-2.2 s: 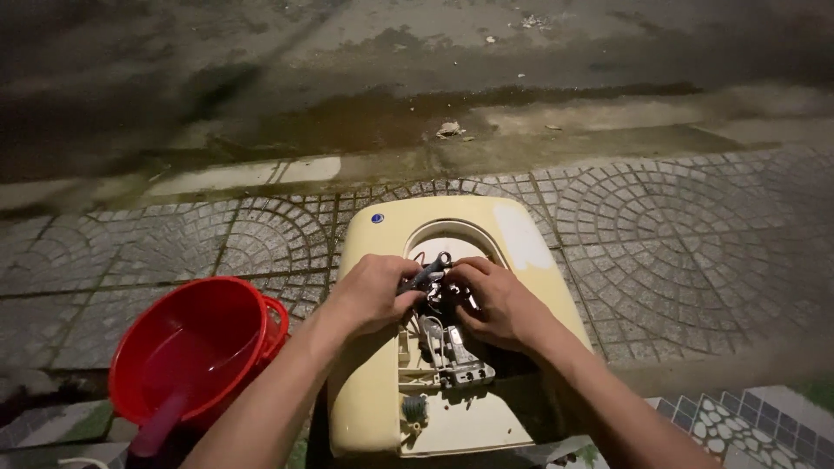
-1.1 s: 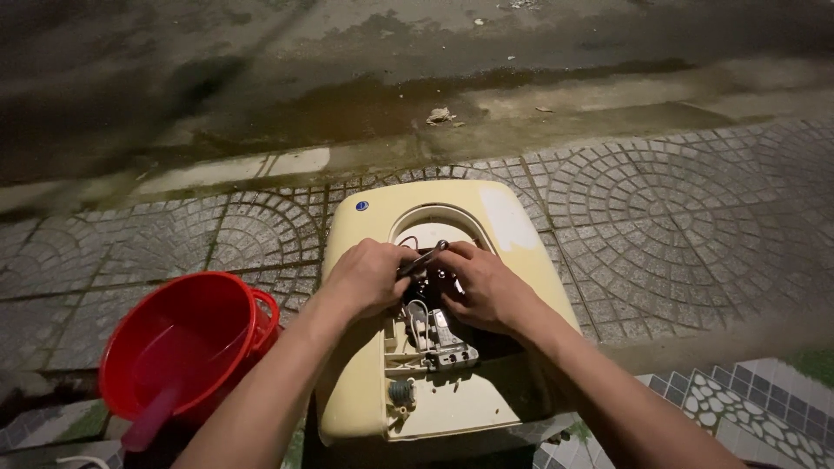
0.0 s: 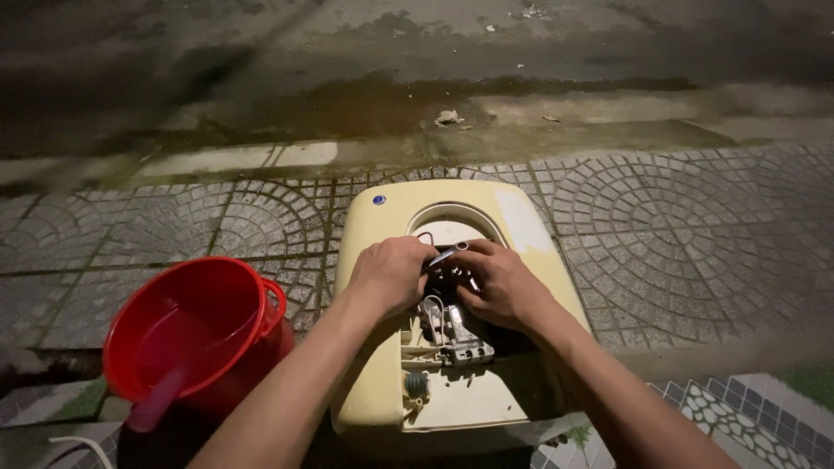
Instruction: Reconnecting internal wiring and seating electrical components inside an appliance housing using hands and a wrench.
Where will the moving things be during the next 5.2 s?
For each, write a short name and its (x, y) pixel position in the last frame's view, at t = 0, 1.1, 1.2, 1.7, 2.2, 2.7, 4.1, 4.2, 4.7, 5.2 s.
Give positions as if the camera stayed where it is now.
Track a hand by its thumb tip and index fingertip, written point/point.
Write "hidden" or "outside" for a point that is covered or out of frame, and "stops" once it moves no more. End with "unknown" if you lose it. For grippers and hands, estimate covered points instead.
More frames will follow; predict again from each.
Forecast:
metal combination wrench: (435, 262) (423, 248) (425, 246) (433, 250) (433, 251) (433, 248) (427, 259) (427, 257) (413, 251) (424, 273)
left hand: (425, 276)/(432, 266) (415, 268)/(420, 259) (414, 271)/(419, 265) (419, 273)/(424, 270) (415, 272)/(423, 271) (415, 272)/(425, 268) (419, 280)/(444, 258) (424, 281)/(448, 257) (410, 268)/(427, 252) (416, 292)/(424, 274)

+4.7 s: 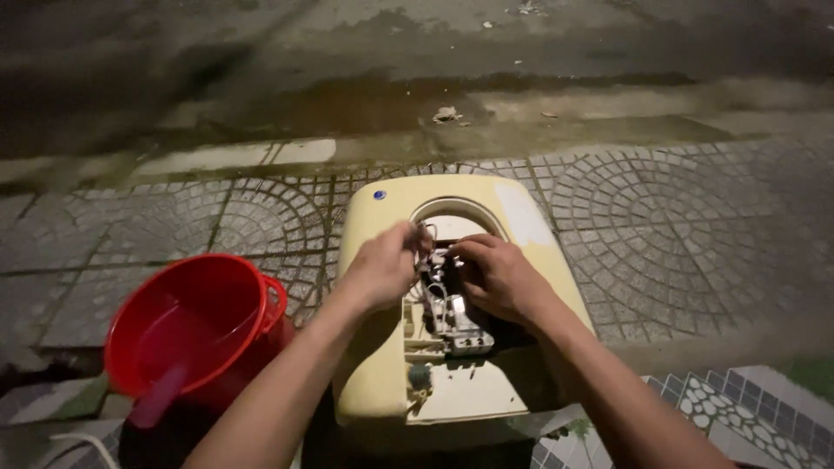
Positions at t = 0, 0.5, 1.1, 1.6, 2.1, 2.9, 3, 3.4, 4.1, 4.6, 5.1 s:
metal combination wrench: (417, 242) (428, 264) (362, 256) (431, 262) (428, 261) (358, 296) (358, 295) (355, 294) (433, 260) (425, 269) (359, 306)
left hand: (414, 259)/(431, 244) (420, 283)/(429, 265) (421, 253)/(421, 256) (430, 280)/(433, 271) (431, 274)/(439, 263) (420, 274)/(420, 280) (421, 272)/(420, 279) (425, 274)/(418, 280) (436, 275)/(438, 279) (436, 279)/(443, 276) (431, 283)/(448, 275)
right hand: (463, 277)/(451, 256) (467, 270)/(453, 257) (470, 282)/(455, 256) (468, 280)/(455, 257) (465, 273)/(454, 256) (465, 271)/(453, 256) (465, 272)/(454, 257) (466, 271)/(454, 256) (467, 271)/(455, 258) (468, 276)/(458, 262) (499, 250)/(485, 234)

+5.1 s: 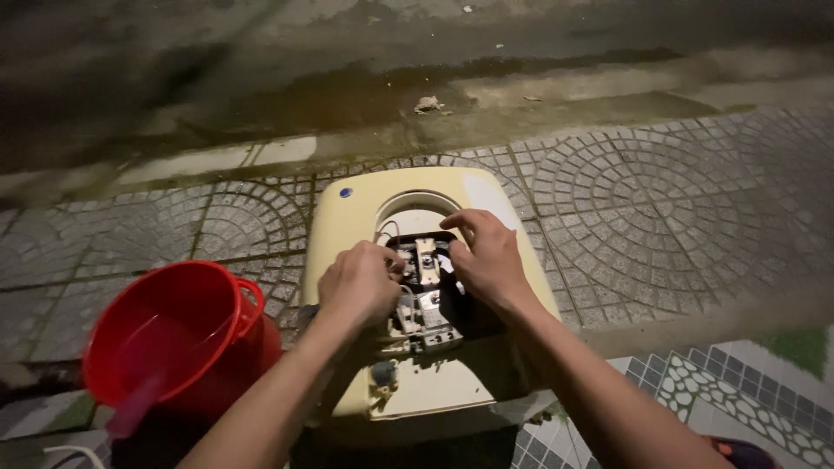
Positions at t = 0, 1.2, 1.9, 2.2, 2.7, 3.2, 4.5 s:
metal combination wrench: (315, 310) hidden hidden hidden hidden (284, 331) (287, 327)
silver-white thermostat block: (435, 322) (435, 322) (435, 322) (435, 322) (417, 319) stops
left hand: (388, 282)/(406, 272) (455, 113)/(476, 72) unknown
right hand: (457, 244)/(443, 228) (454, 239)/(452, 226) (447, 237)/(452, 224) (444, 240)/(450, 231) (435, 304)/(435, 293) (428, 303)/(430, 298) (438, 358)/(411, 288)

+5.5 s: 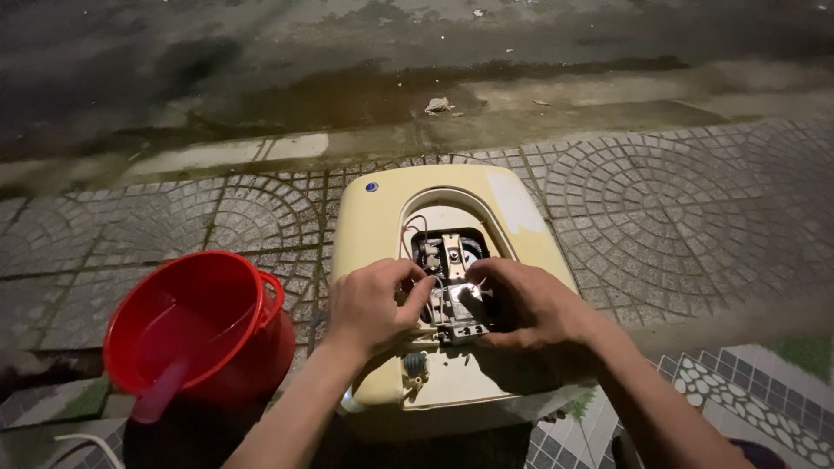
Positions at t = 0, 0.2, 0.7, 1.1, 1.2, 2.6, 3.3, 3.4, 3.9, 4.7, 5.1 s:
metal combination wrench: (325, 317) (323, 317) (338, 293) (340, 295) (340, 296) (339, 301) (341, 303) (341, 303) (340, 307) (339, 313) (338, 314)
left hand: (430, 284)/(423, 285) (434, 283)/(424, 283) (462, 339)/(446, 287) (459, 347)/(444, 286) (463, 346)/(442, 285) (456, 326)/(450, 286) (457, 330)/(452, 286) (455, 329)/(453, 285) (455, 314)/(443, 293) stops
right hand: (485, 346)/(465, 270) (476, 350)/(466, 275) (480, 350)/(464, 279) (480, 343)/(462, 272) (478, 344)/(463, 274) (547, 252)/(534, 239) (565, 267)/(562, 245) (608, 285)/(607, 264) outside/(693, 461) (646, 461)/(634, 460) (637, 460)/(633, 446)

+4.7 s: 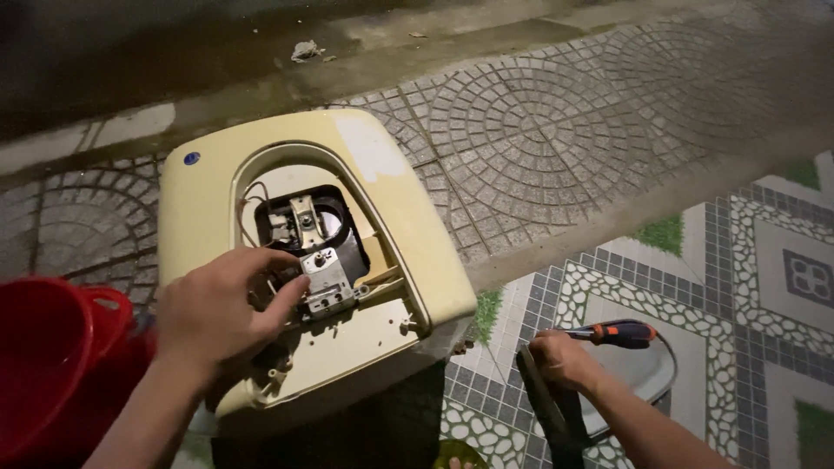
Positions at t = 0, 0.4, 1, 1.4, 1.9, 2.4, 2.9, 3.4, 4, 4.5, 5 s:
gray plastic cover panel: (612, 380) (612, 380) (612, 380) (612, 380) (612, 380) (612, 380) (606, 380) (589, 370) (599, 369) (583, 368) (582, 375)
right hand: (542, 362)/(533, 364) (534, 364)/(530, 353) (586, 387)/(586, 376) (595, 388)/(592, 392) (570, 373)/(565, 377) (558, 374)/(555, 382) (537, 363)/(531, 365) (521, 349)/(516, 325) (538, 358)/(536, 348) (536, 408)/(537, 408) (577, 412)/(577, 410)

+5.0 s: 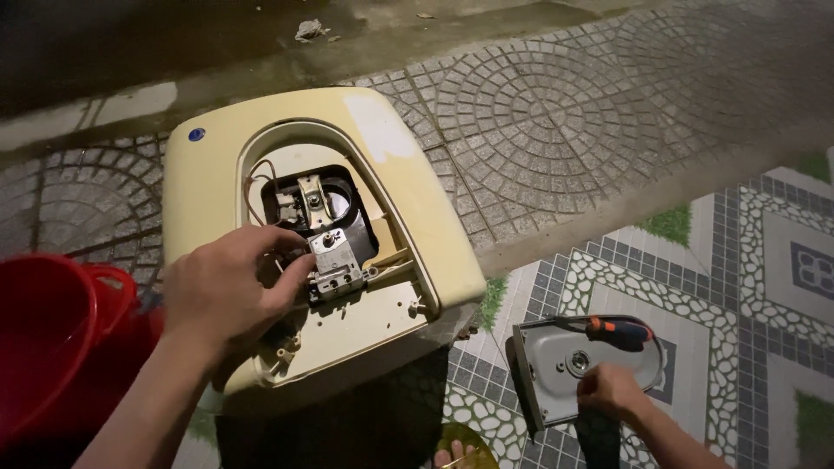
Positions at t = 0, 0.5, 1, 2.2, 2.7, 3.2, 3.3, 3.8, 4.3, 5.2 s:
metal combination wrench: (154, 300) (154, 299) (156, 299) (160, 298) (158, 295) (153, 296) (154, 299) (152, 299) (165, 293) (152, 274)
silver-white thermostat block: (335, 263) (334, 263) (334, 263) (335, 264) (335, 259) (333, 258) (334, 260) (333, 262) (335, 259) (315, 273)
gray plastic cover panel: (585, 365) (575, 368) (582, 368) (588, 366) (570, 372) stops
orange and black screwdriver: (597, 327) (592, 330) (540, 372) stops
left hand: (313, 260)/(300, 249) (312, 261)/(299, 248) (309, 260)/(295, 245) (309, 256)/(298, 242) (311, 259)/(302, 245) (307, 258)/(297, 247) (310, 254)/(297, 249) (307, 254)/(294, 252) (309, 261)/(297, 246) (312, 293)/(283, 296)
right hand: (579, 400)/(579, 399) (615, 349)/(616, 328) (601, 353)/(615, 325) (615, 369)/(612, 354) unknown

